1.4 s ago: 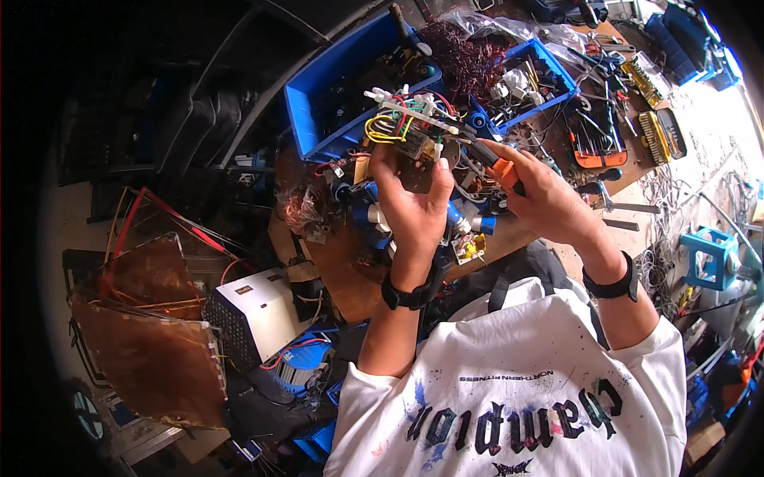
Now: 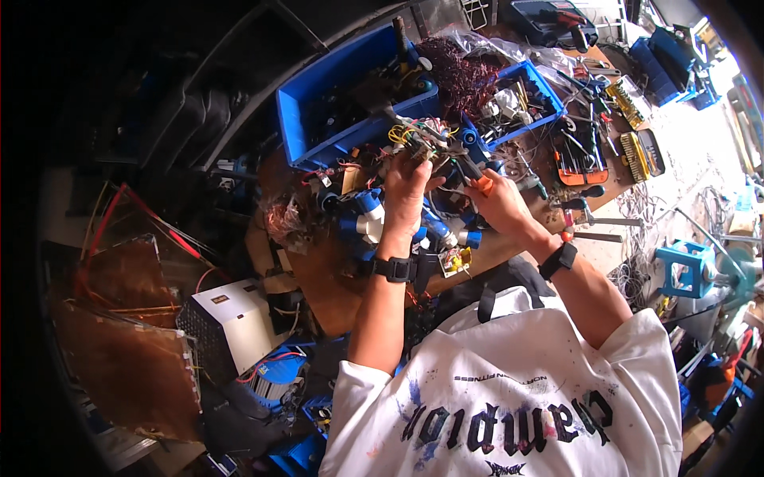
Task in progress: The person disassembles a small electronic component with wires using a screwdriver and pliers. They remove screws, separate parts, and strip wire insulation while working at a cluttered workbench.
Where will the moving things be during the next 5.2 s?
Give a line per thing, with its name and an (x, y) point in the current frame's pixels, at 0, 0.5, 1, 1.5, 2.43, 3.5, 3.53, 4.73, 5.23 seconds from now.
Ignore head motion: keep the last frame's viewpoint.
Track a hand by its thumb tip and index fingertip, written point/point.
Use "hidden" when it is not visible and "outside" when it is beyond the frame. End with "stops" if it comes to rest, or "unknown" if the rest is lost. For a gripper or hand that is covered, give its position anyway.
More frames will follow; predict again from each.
transformer assembly with colored wires: (418, 141) (416, 140) (420, 137) (426, 141) (412, 136) (391, 141) (390, 141) (360, 177) (358, 169)
orange-handled cutting pliers: (476, 179) (480, 198) (487, 195) (477, 190) (457, 180) (460, 189) (460, 188) (463, 217) (473, 209)
left hand: (429, 161)/(424, 145) (422, 171)/(412, 140) (431, 170)/(412, 141) (446, 170)/(407, 141) (489, 221)/(459, 198) (389, 168)/(394, 158) (386, 170)/(392, 158) (366, 192)/(382, 191) (368, 183)/(375, 179)
right hand: (468, 190)/(478, 185) (458, 214)/(469, 221) (478, 217)/(474, 214) (457, 204)/(471, 211) (436, 195)/(445, 197) (444, 209)/(453, 214) (444, 209)/(454, 216) (459, 249)/(446, 186) (474, 246)/(440, 209)

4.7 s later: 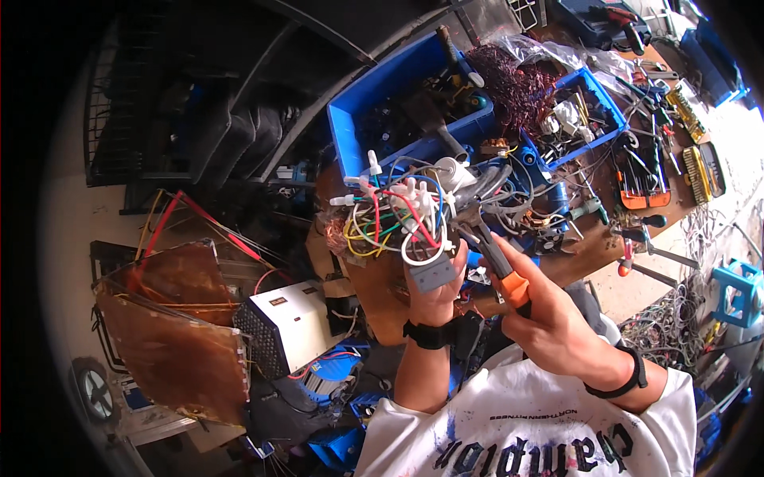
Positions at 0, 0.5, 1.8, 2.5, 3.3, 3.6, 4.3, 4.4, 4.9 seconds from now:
transformer assembly with colored wires: (406, 227) (404, 218) (422, 156) (415, 153) (422, 151) (424, 155) (427, 157) (426, 158) (419, 157)
orange-handled cutting pliers: (509, 281) (519, 276) (532, 236) (519, 228) (519, 223) (522, 217) (516, 219) (513, 218) (506, 213)
left hand: (413, 241)/(429, 242) (414, 233)/(422, 228) (418, 205)/(416, 184) (419, 202)/(385, 184) (417, 202)/(399, 182) (427, 204)/(382, 184) (435, 206)/(380, 188) (436, 207)/(379, 189) (429, 203)/(388, 189)
right hand: (500, 316)/(494, 245) (514, 317)/(485, 271) (527, 259)/(536, 270) (532, 251)/(535, 246) (531, 251)/(528, 238) (535, 252)/(510, 202) (526, 250)/(501, 182) (525, 246)/(496, 176) (506, 246)/(512, 221)

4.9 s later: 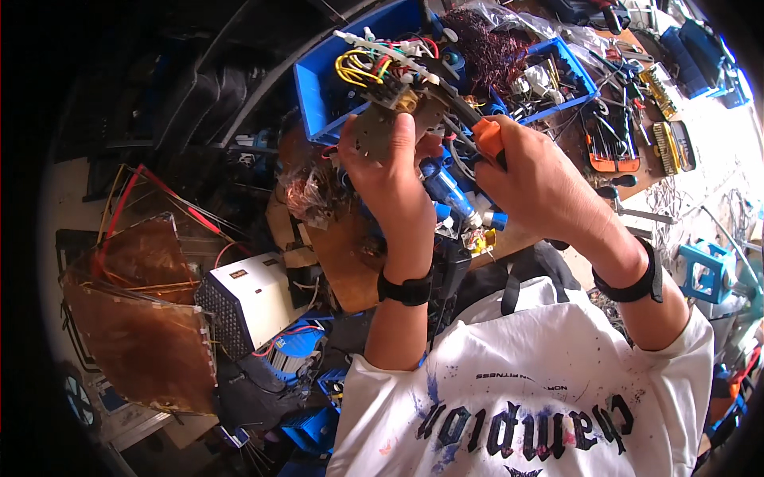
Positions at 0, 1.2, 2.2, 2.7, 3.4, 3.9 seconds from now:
transformer assembly with colored wires: (392, 93) (413, 100) (436, 144) (435, 146) (419, 147) (418, 136)
orange-handled cutting pliers: (485, 135) (474, 140) (478, 182) (480, 185) (474, 185) (536, 156)
left hand: (405, 119)/(361, 113) (502, 212)/(489, 180) (500, 214)/(494, 204) (495, 215)/(490, 206) (503, 228)/(488, 214) (427, 153)/(408, 143)
right hand: (486, 166)/(490, 145) (453, 156)/(460, 160) (463, 195)/(472, 195) (459, 186)/(470, 194) (460, 192)/(461, 193) (521, 154)/(520, 155)

